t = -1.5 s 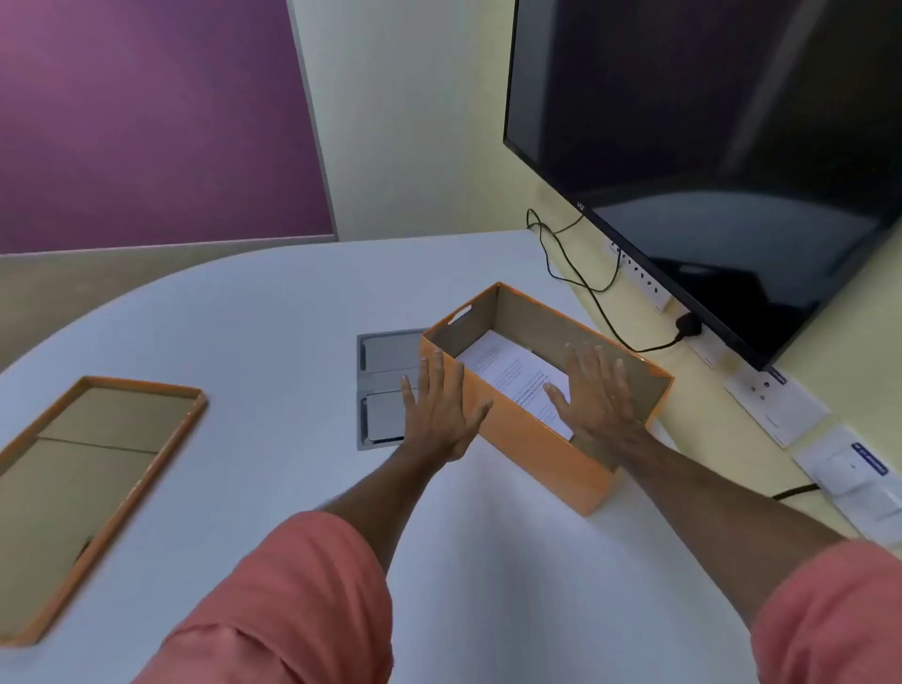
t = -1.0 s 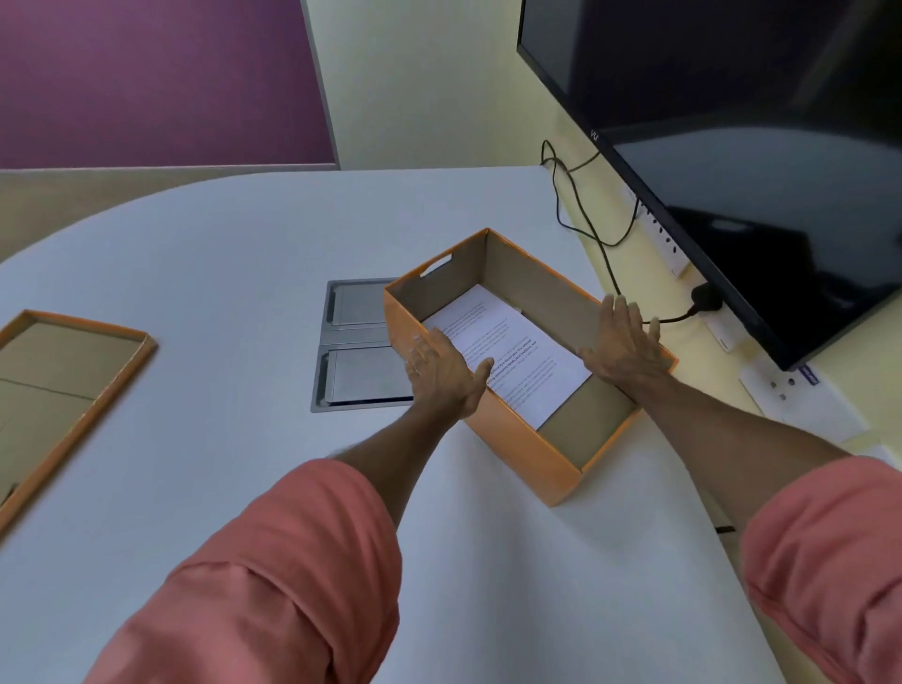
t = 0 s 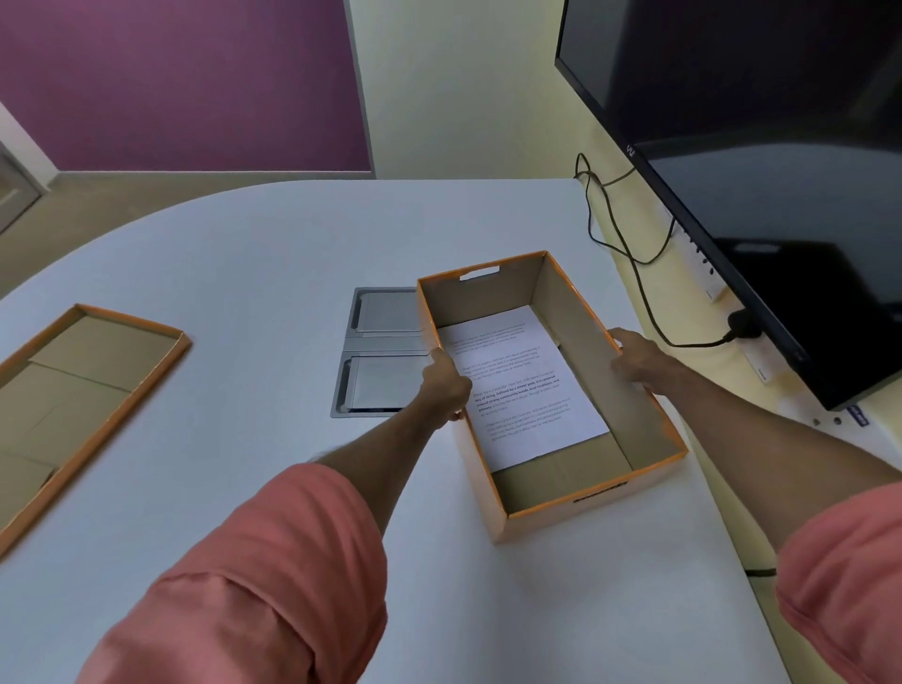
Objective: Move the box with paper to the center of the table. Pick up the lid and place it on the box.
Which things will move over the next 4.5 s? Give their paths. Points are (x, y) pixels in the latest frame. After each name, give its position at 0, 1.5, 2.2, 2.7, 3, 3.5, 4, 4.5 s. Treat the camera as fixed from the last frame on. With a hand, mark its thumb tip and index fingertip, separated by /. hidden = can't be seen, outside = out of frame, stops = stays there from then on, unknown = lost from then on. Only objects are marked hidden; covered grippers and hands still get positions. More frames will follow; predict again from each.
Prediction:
orange cardboard box with paper: (543, 391) (386, 502) (387, 495) (398, 469) stops
orange box lid: (63, 416) (63, 416) (63, 416) (63, 416) (63, 416) (63, 416) (63, 416) (98, 431)
left hand: (456, 383)/(447, 358) (230, 489)/(243, 453) (245, 502)/(236, 463) (134, 496)/(126, 438) (29, 466)/(18, 406) outside outside outside
right hand: (617, 364)/(603, 337) (449, 526)/(450, 479) (428, 519)/(455, 477) (286, 463)/(352, 405) (140, 437)/(210, 374) outside/(70, 355) (24, 448)/(68, 401) (105, 447)/(123, 411)

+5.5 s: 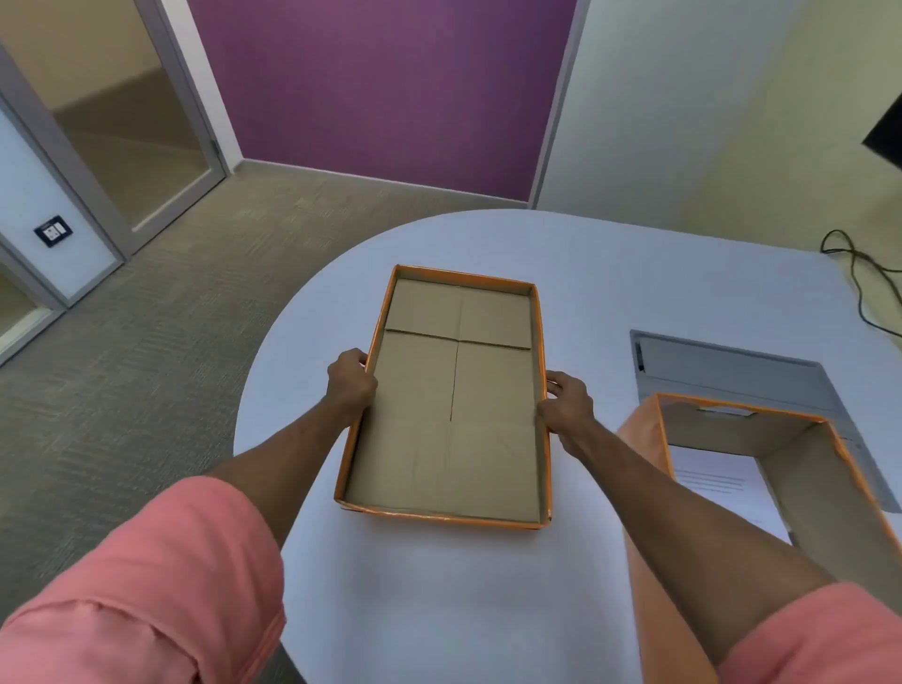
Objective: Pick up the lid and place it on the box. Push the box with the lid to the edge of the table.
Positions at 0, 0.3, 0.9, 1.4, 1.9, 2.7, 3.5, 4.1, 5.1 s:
orange box lid: (452, 395) (523, 388) (726, 446) (865, 484) outside (875, 431) (840, 515) (804, 543) (829, 609)
left hand: (363, 385)/(365, 368) (434, 368)/(428, 352) (639, 386)/(614, 361) outside/(855, 337) outside (721, 364)/(668, 377) (704, 445)/(691, 450) (705, 467)/(687, 450) (752, 563)/(715, 522)
right hand: (537, 409)/(540, 376) (632, 401)/(625, 364) (852, 492)/(821, 439) outside outside outside outside (899, 514)/(867, 511) outside

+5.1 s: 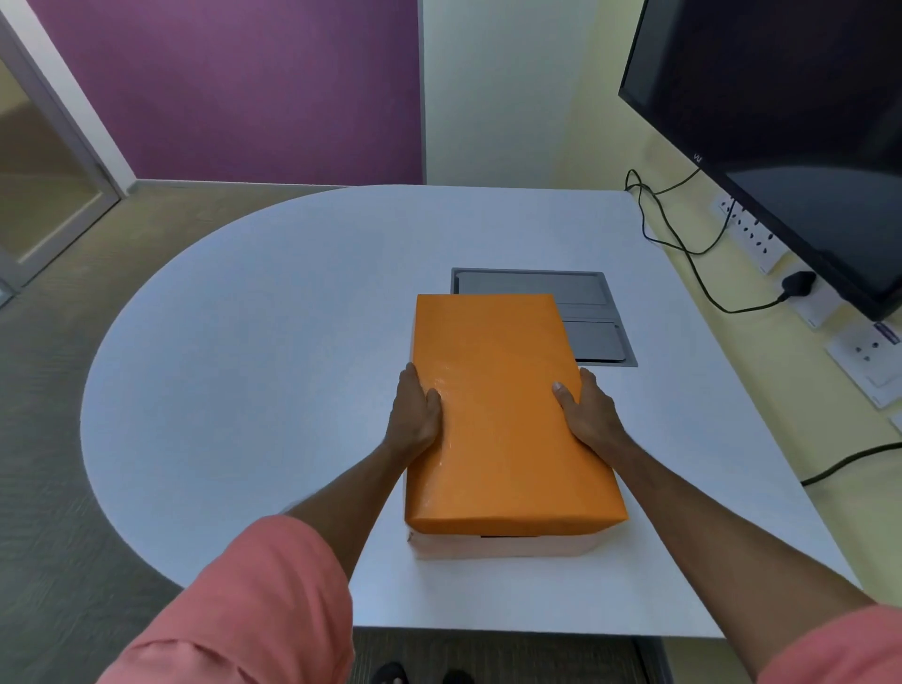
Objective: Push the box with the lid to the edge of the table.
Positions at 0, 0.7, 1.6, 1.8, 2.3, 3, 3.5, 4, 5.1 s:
orange cardboard box with paper: (507, 544) (507, 544) (507, 544) (507, 544) (502, 546) (490, 554) (560, 558) (705, 601) (819, 642)
orange box lid: (502, 409) (498, 413) (501, 412) (502, 413) (502, 412) (497, 414) (565, 414) (691, 450) (789, 477)
left hand: (439, 384)/(428, 367) (438, 396)/(418, 370) (477, 367)/(449, 334) (478, 371)/(450, 334) (424, 346)/(407, 369) (438, 407)/(417, 372) (505, 403)/(477, 368) (633, 438)/(589, 399) (735, 467)/(686, 427)
right hand: (555, 382)/(572, 374) (553, 394)/(579, 377) (501, 359)/(521, 331) (502, 360)/(521, 332) (547, 354)/(583, 366) (544, 406)/(566, 394) (618, 408)/(636, 395) (758, 443)/(761, 424) (858, 468)/(868, 440)

